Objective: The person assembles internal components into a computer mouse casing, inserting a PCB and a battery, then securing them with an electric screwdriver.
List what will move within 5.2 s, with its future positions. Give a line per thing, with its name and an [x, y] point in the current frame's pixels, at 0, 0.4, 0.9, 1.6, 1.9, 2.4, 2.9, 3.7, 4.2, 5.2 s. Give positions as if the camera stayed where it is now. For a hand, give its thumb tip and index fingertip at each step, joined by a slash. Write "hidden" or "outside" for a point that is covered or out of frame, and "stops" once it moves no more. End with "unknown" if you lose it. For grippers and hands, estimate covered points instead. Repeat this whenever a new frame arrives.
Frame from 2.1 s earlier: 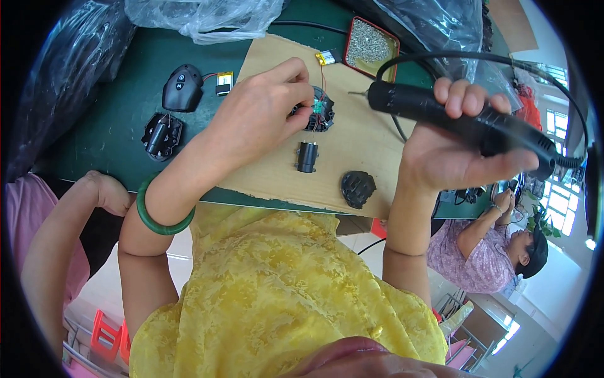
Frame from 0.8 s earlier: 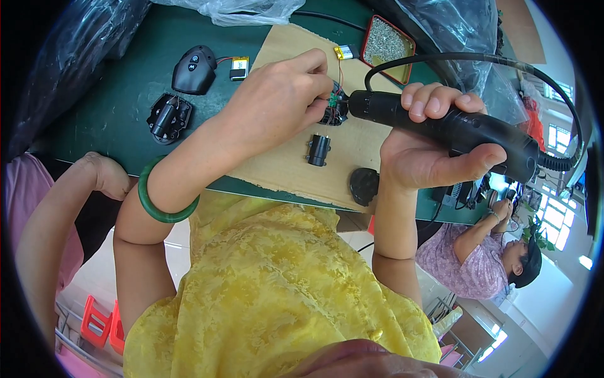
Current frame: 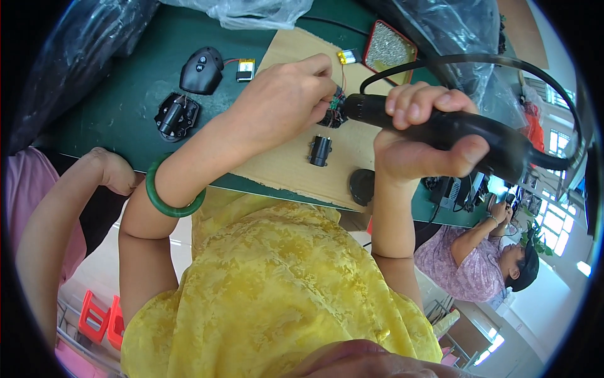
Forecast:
black electric screwdriver: [439, 130] [470, 141] [465, 86] [465, 85] [485, 123] [496, 133] [504, 142] [496, 138] [444, 129] [431, 121]
left hand: [324, 103]/[320, 96] [319, 102]/[318, 94] [320, 99]/[321, 90] [321, 101]/[321, 90] [326, 100]/[321, 88] [386, 80]/[389, 55] [394, 72]/[395, 63] [371, 48]/[376, 38] [304, 119]/[327, 80] [310, 118]/[323, 82]
right hand: [495, 166]/[443, 102] [518, 164]/[494, 125] [494, 74]/[475, 66] [501, 80]/[477, 66] [529, 143]/[504, 105] [532, 150]/[512, 115] [532, 152]/[516, 124] [529, 154]/[512, 122] [482, 138]/[454, 92] [496, 145]/[444, 85]

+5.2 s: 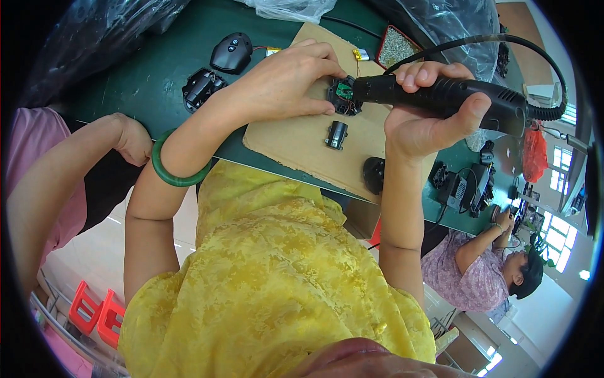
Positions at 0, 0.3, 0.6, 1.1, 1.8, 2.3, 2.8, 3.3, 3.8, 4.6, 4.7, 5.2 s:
black electric screwdriver: [439, 99] [436, 94] [449, 103] [466, 112] [465, 113] [440, 99] [434, 96] [432, 89] [427, 82] [494, 134] [485, 133] [476, 134]
mouse casing with green PCB and wired battery: [344, 95] [345, 95] [345, 95] [347, 97] [347, 96] [343, 95] [343, 96] [344, 96] [342, 94] [348, 94] [351, 95] [352, 66]
left hand: [328, 106]/[340, 74] [327, 105]/[339, 73] [335, 98]/[344, 69] [343, 88]/[349, 77] [338, 98]/[349, 72] [327, 108]/[339, 77] [327, 107]/[340, 78] [328, 107]/[337, 78] [327, 108]/[340, 79] [337, 91]/[335, 69] [339, 87]/[331, 70] [340, 50]/[343, 40]
right hand: [497, 117]/[448, 69] [497, 114]/[444, 64] [510, 136]/[464, 75] [526, 160]/[495, 94] [522, 151]/[488, 92] [501, 127]/[452, 72] [496, 120]/[446, 69] [481, 99]/[440, 64] [496, 106]/[435, 61] [515, 121]/[493, 99] [507, 117]/[484, 97] [492, 136]/[496, 113]

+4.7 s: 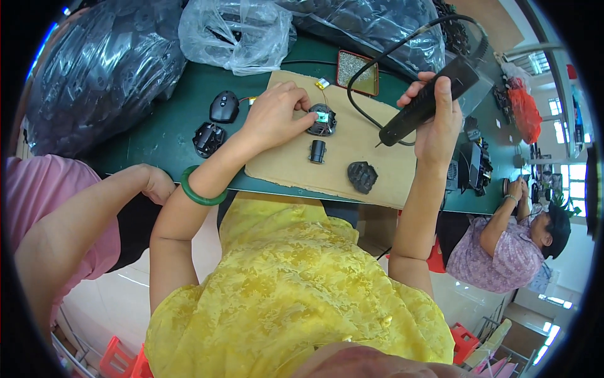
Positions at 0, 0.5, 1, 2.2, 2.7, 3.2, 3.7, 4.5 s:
mouse casing with green PCB and wired battery: [321, 120] [305, 96] [347, 144] hidden hidden hidden hidden hidden
black mouse top shell: [361, 177] [361, 177] [361, 177] [324, 148] [320, 122] [316, 116] [200, 70] [196, 63]
small black oval button piece: hidden hidden hidden hidden hidden hidden [215, 45] [230, 35]
left hand: [312, 117]/[302, 105] [298, 87]/[300, 78] [297, 141]/[320, 128] [325, 156]/[332, 137] [320, 123]/[324, 115] [312, 121]/[316, 113] [188, 83]/[200, 56] [169, 82]/[192, 61]
right hand: [443, 79]/[422, 75] [443, 104]/[445, 85] [354, 160]/[362, 138] [320, 163]/[337, 132] [243, 33]/[240, 31] [240, 36]/[242, 39] [220, 46]/[215, 39] [238, 48]/[236, 31]

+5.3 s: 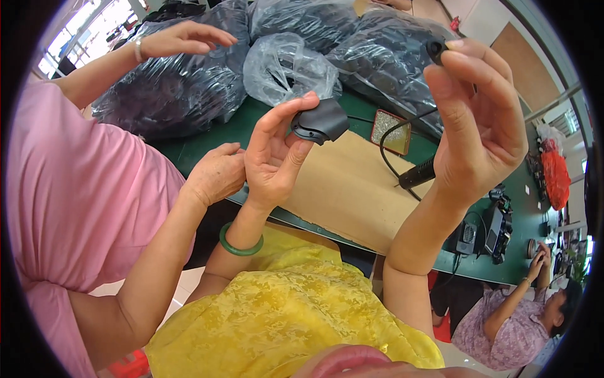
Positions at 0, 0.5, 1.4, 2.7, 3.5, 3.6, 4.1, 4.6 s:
black mouse top shell: [321, 121] [328, 125] [322, 123] hidden hidden hidden [310, 142] [313, 134]
small black oval button piece: [436, 51] [433, 45] [432, 38] hidden hidden hidden [343, 162] [325, 140]
left hand: [313, 142]/[300, 100] [320, 145]/[304, 102] [302, 114]/[308, 103] [307, 175]/[314, 165] [328, 173]/[330, 168] [333, 176]/[337, 171] [298, 143]/[311, 128] [293, 138]/[311, 122]
right hand: [436, 82]/[459, 58] [431, 76]/[454, 54] [429, 48]/[427, 28] [299, 188]/[303, 175] [439, 239]/[441, 234] [429, 239]/[430, 233] [344, 169]/[345, 157] [327, 152]/[334, 135]

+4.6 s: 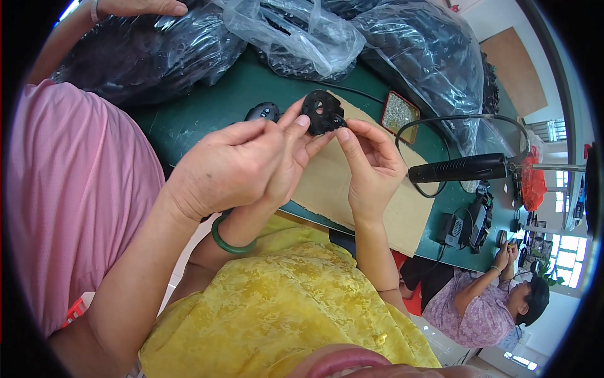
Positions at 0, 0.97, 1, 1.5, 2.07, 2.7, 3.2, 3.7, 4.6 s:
black mouse top shell: [323, 112] [333, 120] [333, 121] [327, 118] [328, 118] [321, 113] [322, 110] [321, 110] [332, 119]
small black oval button piece: [339, 122] [353, 125] [354, 125] [358, 122] [364, 121] [362, 124] [355, 132] [351, 132] [333, 114]
left hand: [301, 115]/[320, 98] [315, 121]/[331, 102] [315, 121]/[330, 102] [312, 116]/[326, 102] [313, 117]/[326, 102] [305, 112]/[321, 98] [307, 110]/[322, 93] [304, 110]/[319, 94] [330, 138]/[333, 99]
right hand: [340, 135]/[349, 118] [363, 139]/[364, 129] [363, 140]/[363, 128] [362, 132]/[367, 121] [369, 132]/[371, 119] [367, 129]/[372, 123] [359, 145]/[348, 140] [355, 140]/[344, 136] [346, 122]/[342, 111]

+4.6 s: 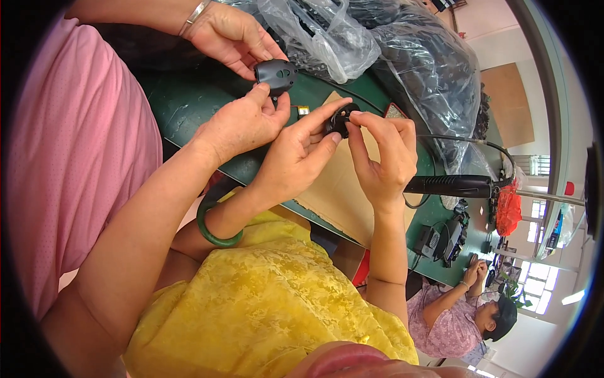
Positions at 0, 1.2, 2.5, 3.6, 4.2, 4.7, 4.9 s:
black mouse top shell: [342, 120] [342, 128] [358, 159] [350, 179] [349, 181] [347, 177] [349, 171]
small black oval button piece: [346, 115] hidden hidden [356, 175] [357, 180] [351, 175] hidden
left hand: [337, 138]/[345, 101] [336, 136]/[349, 113] [351, 165]/[367, 136] [335, 173]/[353, 166] [244, 127]/[255, 99] [302, 168]/[329, 140] [336, 180]/[351, 157]
right hand: [355, 125]/[357, 114] [353, 131]/[373, 102] [361, 156]/[370, 138] [353, 186]/[374, 179] [354, 187]/[377, 176] [352, 185]/[373, 173] [352, 180]/[374, 165]

